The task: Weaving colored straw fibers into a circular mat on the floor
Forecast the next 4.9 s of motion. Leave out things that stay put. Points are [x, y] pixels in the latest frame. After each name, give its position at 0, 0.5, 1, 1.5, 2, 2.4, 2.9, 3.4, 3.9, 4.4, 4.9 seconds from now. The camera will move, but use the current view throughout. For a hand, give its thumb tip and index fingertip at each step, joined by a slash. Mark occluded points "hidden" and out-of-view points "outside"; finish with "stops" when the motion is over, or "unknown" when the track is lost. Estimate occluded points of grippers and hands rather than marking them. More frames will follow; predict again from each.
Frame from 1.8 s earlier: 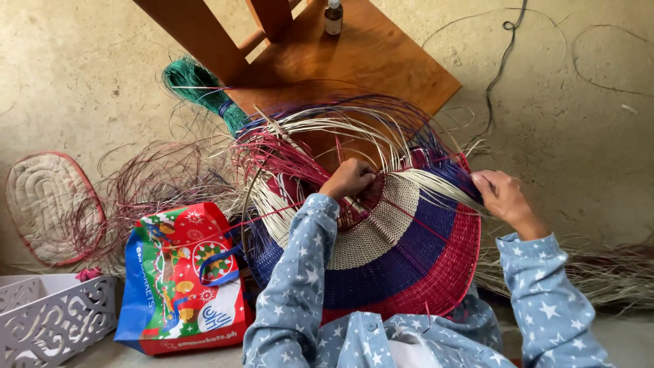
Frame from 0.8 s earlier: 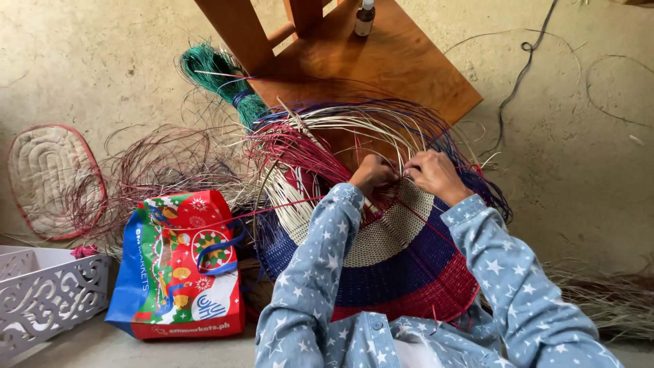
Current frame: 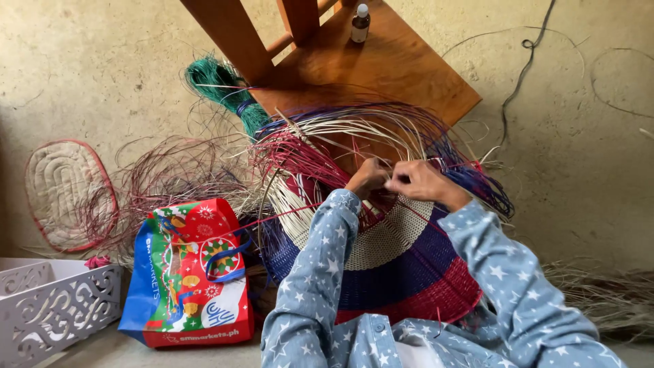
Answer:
bunch of cream straw strands: [388, 141] [388, 134] [386, 133] [386, 133] [391, 131] [389, 132] [387, 136] [384, 135] [388, 136] [398, 135] [416, 137]
left hand: [390, 183]/[392, 168] [399, 174]/[390, 160] [394, 169]/[385, 157] [390, 169]/[381, 158] [401, 171]/[389, 157] [402, 174]/[388, 161] [402, 172]/[386, 158] [397, 168]/[383, 154] [405, 169]/[392, 157] [397, 168]/[384, 160] [422, 178]/[410, 172]
right hand: [392, 184]/[396, 186] [405, 165]/[402, 175] [395, 168]/[397, 165] [392, 172]/[395, 169] [394, 156]/[395, 149] [399, 161]/[407, 179] [401, 163]/[405, 164] [396, 159]/[402, 157] [406, 156]/[409, 153] [422, 162]/[429, 167] [427, 176]/[425, 148]

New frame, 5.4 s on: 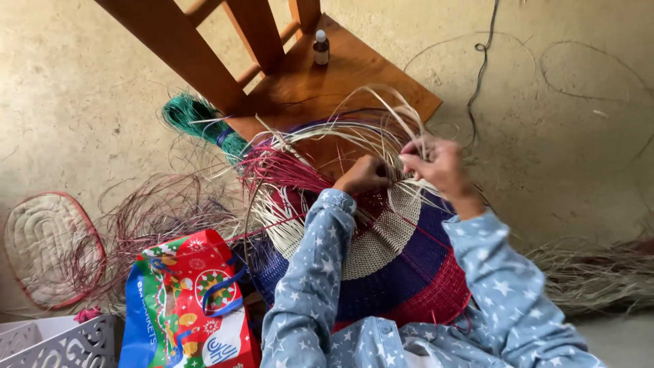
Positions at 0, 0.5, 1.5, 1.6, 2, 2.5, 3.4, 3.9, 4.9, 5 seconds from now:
bunch of cream straw strands: [393, 141] [389, 137] [385, 138] [383, 141] [379, 140] [381, 141] [377, 145] [376, 136] [375, 137] [377, 142]
right hand: [402, 159]/[402, 151] [395, 166]/[394, 163] [390, 174]/[392, 173] [390, 172]/[391, 171] [384, 182]/[386, 182] [388, 169]/[390, 188] [394, 185]/[406, 182] [383, 156]/[395, 158] [382, 163]/[398, 166] [384, 172]/[398, 164]

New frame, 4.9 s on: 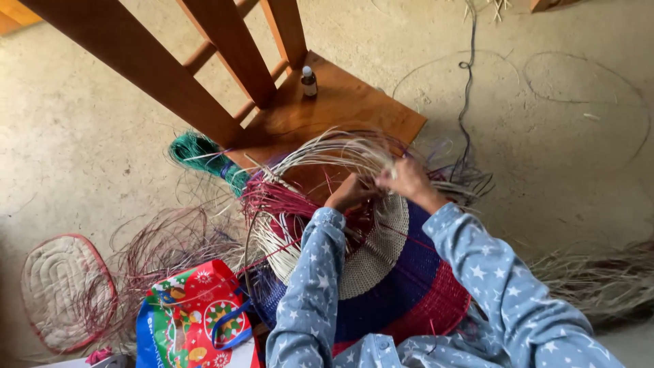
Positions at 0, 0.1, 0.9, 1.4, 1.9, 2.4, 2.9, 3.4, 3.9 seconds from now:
bunch of cream straw strands: [368, 155] [370, 160] [370, 159] [369, 161] [363, 160] [359, 154] [365, 168] [366, 164] [364, 151]
right hand: [377, 179]/[392, 181] [379, 188]/[392, 180] [383, 183]/[395, 184] [385, 189]/[398, 192] [376, 192]/[382, 190] [370, 177]/[375, 172] [384, 208]/[386, 198] [397, 196]/[409, 194] [384, 170]/[389, 160]

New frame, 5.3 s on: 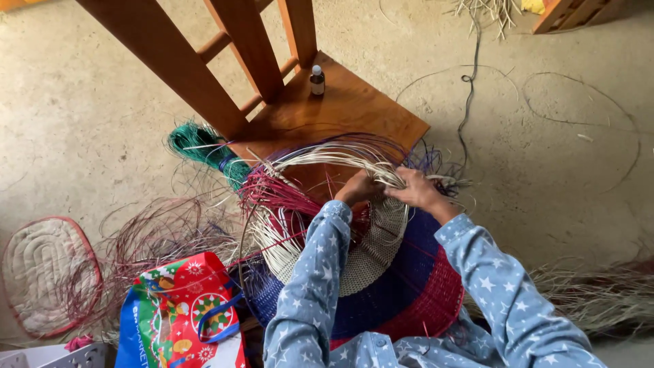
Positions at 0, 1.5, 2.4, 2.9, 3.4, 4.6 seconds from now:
right hand: [382, 190]/[394, 184] [393, 187]/[403, 182] [393, 177]/[395, 165] [396, 191]/[406, 185] [388, 182]/[393, 185] [407, 190]/[401, 158]

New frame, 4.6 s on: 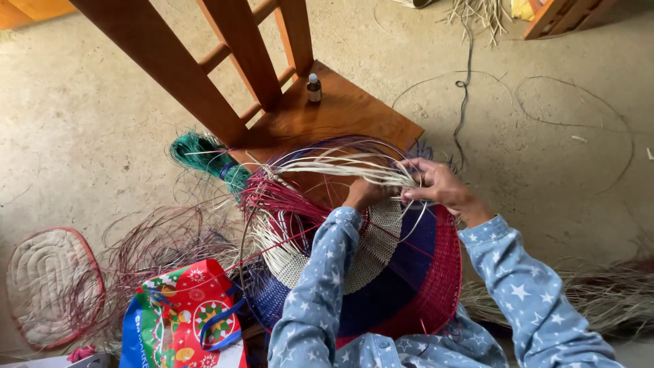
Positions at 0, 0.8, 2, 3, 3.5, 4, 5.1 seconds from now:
round red, blue and cream woven straw mat: [354, 264] [352, 261] [350, 257] [337, 259] [342, 257] [338, 251] [349, 256]
bunch of cream straw strands: [380, 176] [389, 185] [420, 163] [375, 156] [444, 148] [447, 136] [498, 155]
left hand: [395, 188]/[382, 184] [403, 142]/[405, 134] [452, 119]/[453, 103] [298, 53]/[298, 46] outside [280, 0]/outside [330, 139]/[329, 135]
right hand: [405, 196]/[398, 164] [416, 230]/[416, 214] [428, 218]/[421, 207] [448, 237]/[444, 223] [482, 208]/[483, 192] [475, 214]/[468, 207] [628, 228]/[614, 231]

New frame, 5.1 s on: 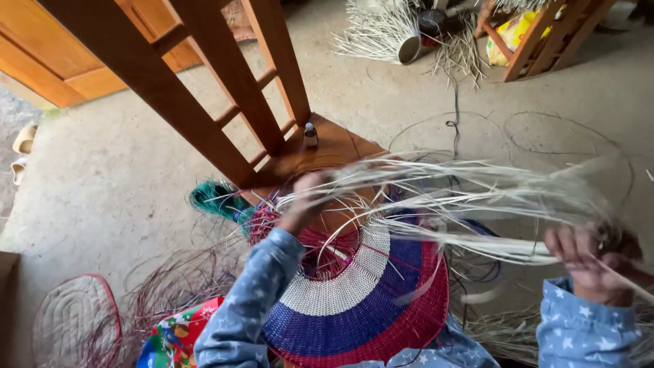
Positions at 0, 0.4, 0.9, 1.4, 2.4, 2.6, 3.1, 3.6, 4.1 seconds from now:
round red, blue and cream woven straw mat: [349, 290] [346, 293] [346, 293] [346, 293] [340, 300] [326, 301] [332, 303] [339, 303] [333, 297]
bunch of cream straw strands: [480, 199] [487, 275] [444, 267] [411, 265] [394, 256] [387, 264] [387, 280] [381, 285] [378, 286]
left hand: [337, 190]/[336, 187] [223, 162]/[231, 165] [232, 107]/[241, 113] unknown
right hand: [604, 261]/[597, 265] [540, 287]/[549, 256] [591, 363]/outside [532, 327]/[544, 323] [415, 282]/[425, 279] [414, 299]/[419, 296] [404, 332]/[409, 331] [396, 348]/[403, 343] [394, 355]/[400, 344]

